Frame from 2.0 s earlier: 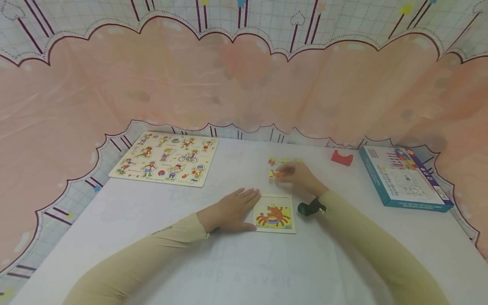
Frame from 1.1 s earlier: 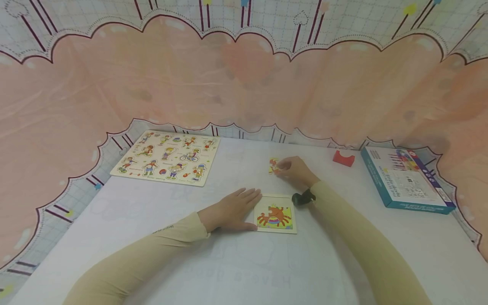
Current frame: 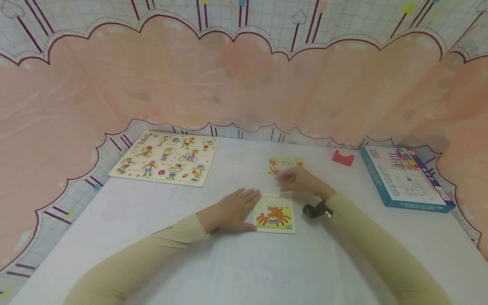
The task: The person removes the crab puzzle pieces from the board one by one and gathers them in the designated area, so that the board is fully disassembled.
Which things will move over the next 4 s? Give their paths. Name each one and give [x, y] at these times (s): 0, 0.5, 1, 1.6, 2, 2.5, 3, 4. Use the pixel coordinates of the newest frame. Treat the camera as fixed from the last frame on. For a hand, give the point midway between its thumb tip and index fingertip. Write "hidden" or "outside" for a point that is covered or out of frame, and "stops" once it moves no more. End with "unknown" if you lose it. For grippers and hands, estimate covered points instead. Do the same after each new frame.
orange crab face puzzle piece: [275, 213] [275, 212] [275, 211] [275, 211] [275, 210] [274, 209] [275, 208] [281, 197]
right hand: [272, 186] [269, 210] [269, 210] [269, 210] [267, 212] [267, 212] [268, 211] [276, 197]

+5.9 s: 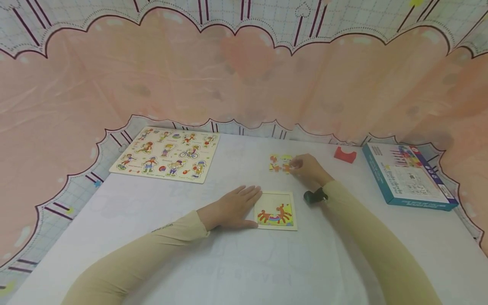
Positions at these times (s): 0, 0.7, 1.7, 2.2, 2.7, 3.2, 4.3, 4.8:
yellow and orange crab side puzzle piece: [286, 209] [286, 209] [286, 210] [286, 209] [286, 209] [286, 207] [303, 180] [304, 171]
right hand: [285, 168] [286, 180] [279, 211] [279, 211] [279, 211] [279, 210] [298, 182] [297, 173]

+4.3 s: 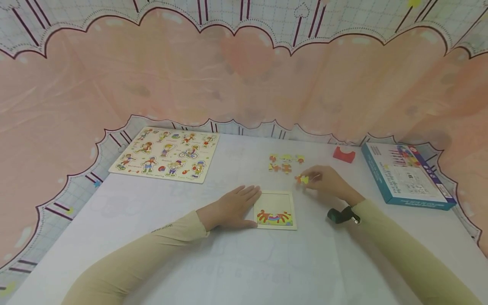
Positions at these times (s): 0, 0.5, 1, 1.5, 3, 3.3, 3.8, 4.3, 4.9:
yellow and orange crab side puzzle piece: [303, 180] [303, 171] [302, 170] stops
right hand: [297, 182] [296, 173] [298, 170] [299, 170] [274, 204] [263, 214] [261, 217] stops

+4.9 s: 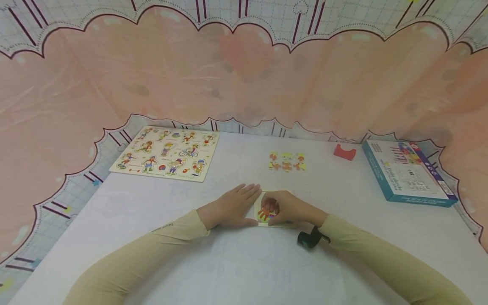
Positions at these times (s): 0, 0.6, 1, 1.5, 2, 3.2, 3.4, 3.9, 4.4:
crab legs corner puzzle piece: [263, 214] [263, 215] [265, 215] [273, 202] [275, 180] [273, 175] stops
right hand: [261, 216] [261, 216] [261, 215] [268, 202] [272, 180] [270, 174] [271, 175] [275, 190] [272, 215]

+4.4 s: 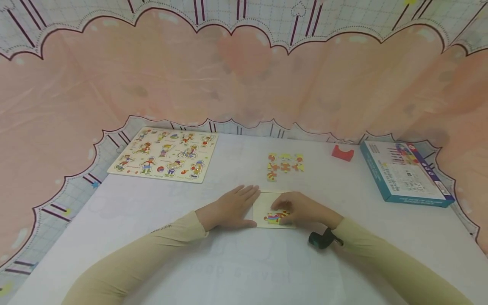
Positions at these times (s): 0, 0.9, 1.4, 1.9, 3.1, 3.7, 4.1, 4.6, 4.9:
rainbow crab belly puzzle piece: [273, 219] [273, 219] [273, 218] [272, 219] [273, 215] [288, 185] [285, 179] stops
right hand: [271, 217] [269, 219] [270, 218] [269, 218] [270, 215] [285, 186] [284, 179] stops

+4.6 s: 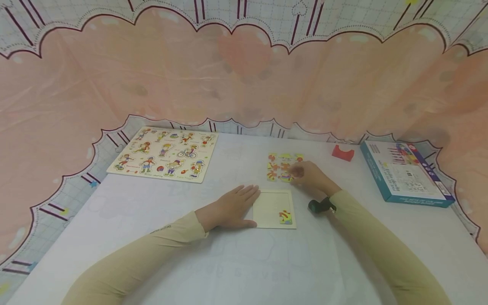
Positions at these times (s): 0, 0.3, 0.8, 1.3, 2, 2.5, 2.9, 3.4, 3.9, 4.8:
crab legs puzzle piece with blue corner: [286, 219] [286, 219] [286, 219] [286, 219] [285, 217] [286, 217] [285, 218] [285, 218] [284, 218] [298, 189]
right hand: [284, 178] [284, 179] [286, 178] [283, 195] [279, 218] [278, 219] [278, 220] [278, 220] [277, 220] [291, 191]

